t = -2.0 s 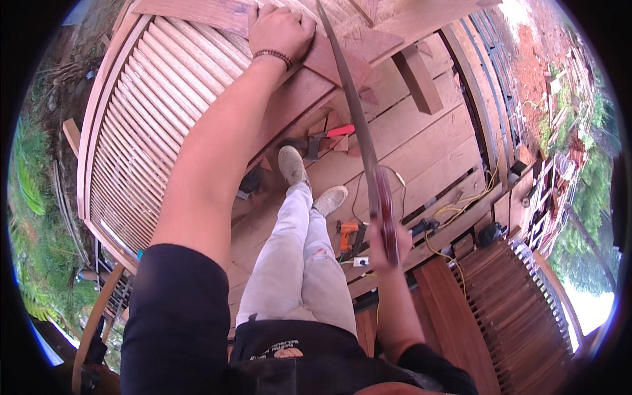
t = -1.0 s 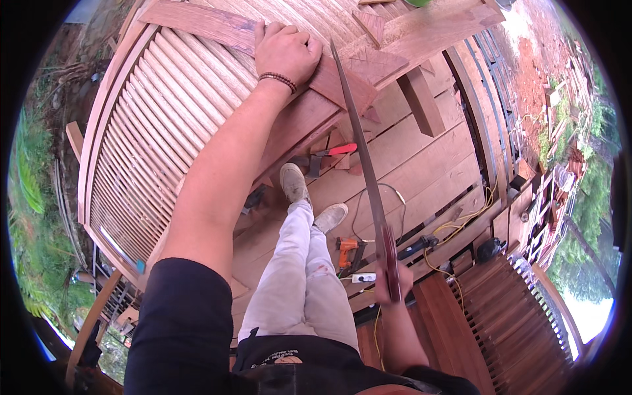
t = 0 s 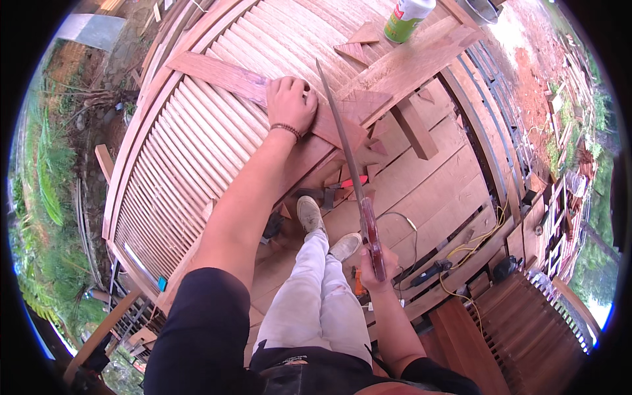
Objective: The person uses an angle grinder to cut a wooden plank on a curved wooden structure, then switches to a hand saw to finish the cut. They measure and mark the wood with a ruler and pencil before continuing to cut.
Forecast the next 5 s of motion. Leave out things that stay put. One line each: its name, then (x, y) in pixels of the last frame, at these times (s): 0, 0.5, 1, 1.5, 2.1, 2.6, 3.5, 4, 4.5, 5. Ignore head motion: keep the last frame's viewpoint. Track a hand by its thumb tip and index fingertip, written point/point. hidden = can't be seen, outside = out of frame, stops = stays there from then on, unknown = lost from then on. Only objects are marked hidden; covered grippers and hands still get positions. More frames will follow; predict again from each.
hand saw with reddish-brown handle: (354, 174) (352, 159) (349, 162) (349, 164) (344, 184) (352, 206) (348, 186) (345, 147) (358, 166) (367, 183)
left hand: (310, 96)/(301, 90) (322, 166)/(299, 140) (313, 123)/(302, 108) (314, 86)/(310, 91) (308, 87)/(302, 92) (308, 87)/(303, 92) (308, 89)/(303, 92) (315, 85)/(311, 89) (310, 83)/(307, 88) (322, 88)/(317, 94)
right hand: (362, 250)/(363, 251) (363, 231)/(367, 237) (361, 233)/(365, 238) (357, 238)/(360, 238) (357, 261)/(361, 262) (367, 286)/(368, 284) (365, 265)/(365, 263) (358, 228)/(363, 229) (373, 243)/(374, 244) (376, 264)/(378, 263)

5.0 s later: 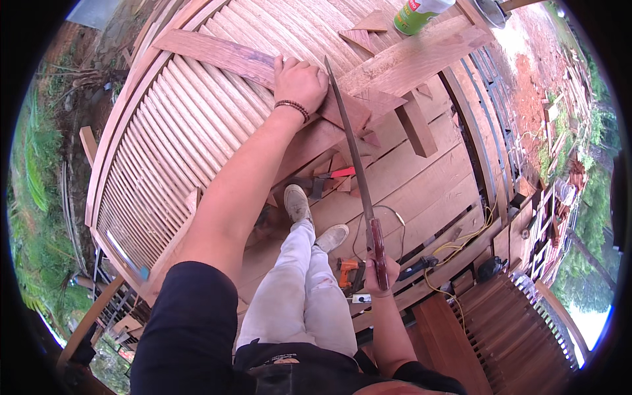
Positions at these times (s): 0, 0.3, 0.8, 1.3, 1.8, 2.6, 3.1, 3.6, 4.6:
hand saw with reddish-brown handle: (360, 176) (358, 179) (362, 197) (356, 158) (351, 145) (352, 160) (362, 187) (358, 149) (347, 69)
reddish wooden plank with mitred ends: (267, 70) (269, 67) (269, 68) (270, 69) (268, 72) (264, 68) (274, 70) (267, 59) (224, 100)
left hand: (321, 72)/(314, 78) (323, 74)/(315, 79) (320, 69)/(311, 76) (323, 72)/(314, 78) (321, 75)/(313, 81) (319, 70)/(311, 76) (327, 78)/(320, 84) (319, 63)/(314, 69) (264, 95)/(260, 107)
right hand: (365, 260)/(367, 259) (363, 260)/(364, 260) (367, 276)/(368, 277) (364, 242)/(364, 242) (360, 230)/(361, 235) (363, 239)/(364, 244) (364, 259)/(365, 259) (366, 240)/(367, 241) (367, 144)/(371, 132)

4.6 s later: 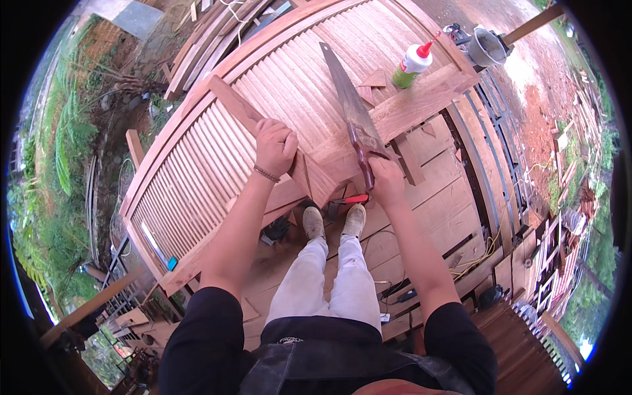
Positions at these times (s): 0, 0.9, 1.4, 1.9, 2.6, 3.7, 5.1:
reddish wooden plank with mitred ends: (267, 133) (183, 242) (221, 307) (201, 317) (215, 315) (188, 338) (144, 244)
left hand: (294, 133)/(291, 140) (129, 267)/(151, 292) (161, 361)/(159, 343) (172, 354)/(169, 340) (209, 333)/(203, 320) (158, 349)/(175, 342) (169, 276)/(165, 279)
right hand: (367, 172)/(369, 163) (264, 255)/(217, 238) (278, 304)/(227, 294) (237, 329)/(198, 327) (195, 326)/(194, 311) (250, 325)/(248, 306) (226, 286)/(218, 268)

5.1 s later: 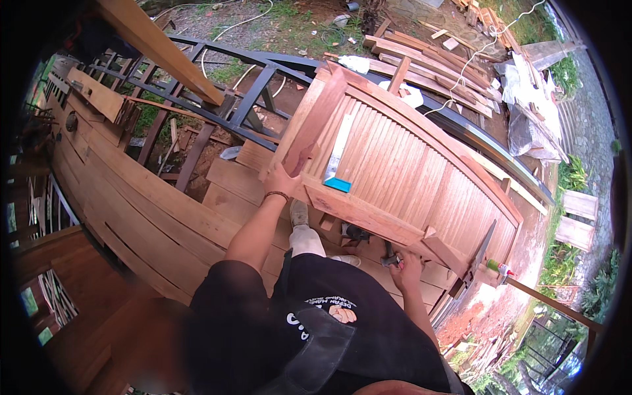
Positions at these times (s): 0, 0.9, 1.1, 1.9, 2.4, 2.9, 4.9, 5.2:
reddish wooden plank with mitred ends: (314, 120) (307, 120) (306, 123) (306, 122) (306, 117) (300, 121) (300, 141) (301, 139)
left hand: (299, 177)/(281, 167) (298, 154)/(285, 131) (297, 158)/(285, 134) (298, 157)/(284, 136) (297, 158)/(280, 143) (269, 220)/(262, 216) (260, 202)/(263, 204) (261, 200)/(264, 202)
right hand: (391, 268)/(401, 254) (393, 301)/(397, 298) (390, 299)/(394, 296) (378, 307)/(381, 304) (364, 299)/(366, 296) (355, 277)/(357, 273) (297, 121)/(318, 108) (298, 121)/(318, 107)

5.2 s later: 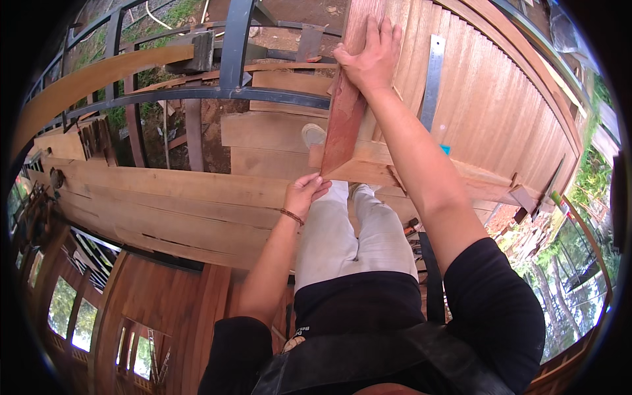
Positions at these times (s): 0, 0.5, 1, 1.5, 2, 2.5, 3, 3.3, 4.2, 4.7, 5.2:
reddish wooden plank with mitred ends: (352, 74) (353, 76) (352, 63) (359, 58) (353, 70) (347, 67) (351, 60) (351, 63) (353, 53) stops
steel try square with teal handle: (432, 91) (432, 91) (432, 91) (432, 91) (430, 96) (422, 95) (398, 85) (376, 90) (371, 91) stops
left hand: (316, 177)/(320, 174) (316, 176)/(318, 176) (324, 188)/(326, 189) (335, 180)/(326, 162) (336, 98)/(314, 77) (357, 79)/(321, 56) stops
right hand: (339, 47)/(371, 18) (340, 48)/(372, 17) (338, 49)/(370, 18) (345, 44)/(378, 14) (420, 146)/(432, 127) (425, 157)/(428, 137) (386, 154)/(388, 135) (377, 149)/(379, 140) (373, 150)/(373, 142) stops

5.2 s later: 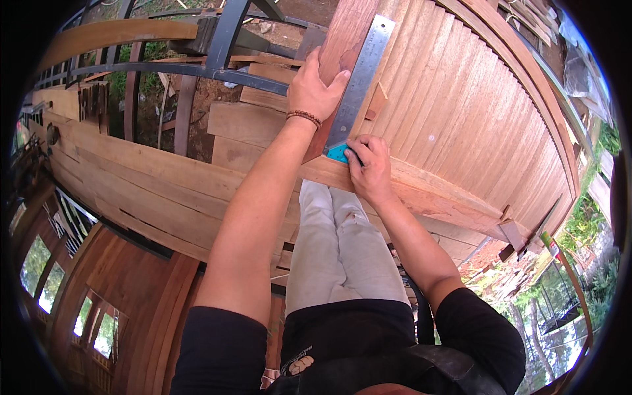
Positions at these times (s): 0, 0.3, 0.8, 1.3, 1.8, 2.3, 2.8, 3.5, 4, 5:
reddish wooden plank with mitred ends: (342, 49) (342, 49) (342, 43) (346, 37) (327, 30) (261, 95) (342, 40) (337, 51) (337, 53) (333, 66)
steel try square with teal handle: (357, 88) (357, 87) (355, 89) (353, 91) (387, 101) (422, 108) (422, 108) (414, 108) (402, 91) (360, 89)
left hand: (347, 74)/(315, 49) (347, 74)/(315, 49) (343, 74)/(313, 47) (345, 81)/(314, 44) (316, 88)/(292, 52) (227, 79)/(213, 41) (343, 83)/(308, 38) (349, 77)/(317, 35) (350, 75)/(315, 34) (286, 158)/(281, 146)
right hand: (347, 153)/(349, 144) (347, 154)/(349, 144) (347, 153)/(347, 143) (344, 157)/(345, 146) (379, 158)/(383, 148) (333, 180)/(339, 165) (320, 102)/(332, 95) (393, 173)/(410, 151) (368, 161)/(382, 147) (342, 153)/(351, 145)

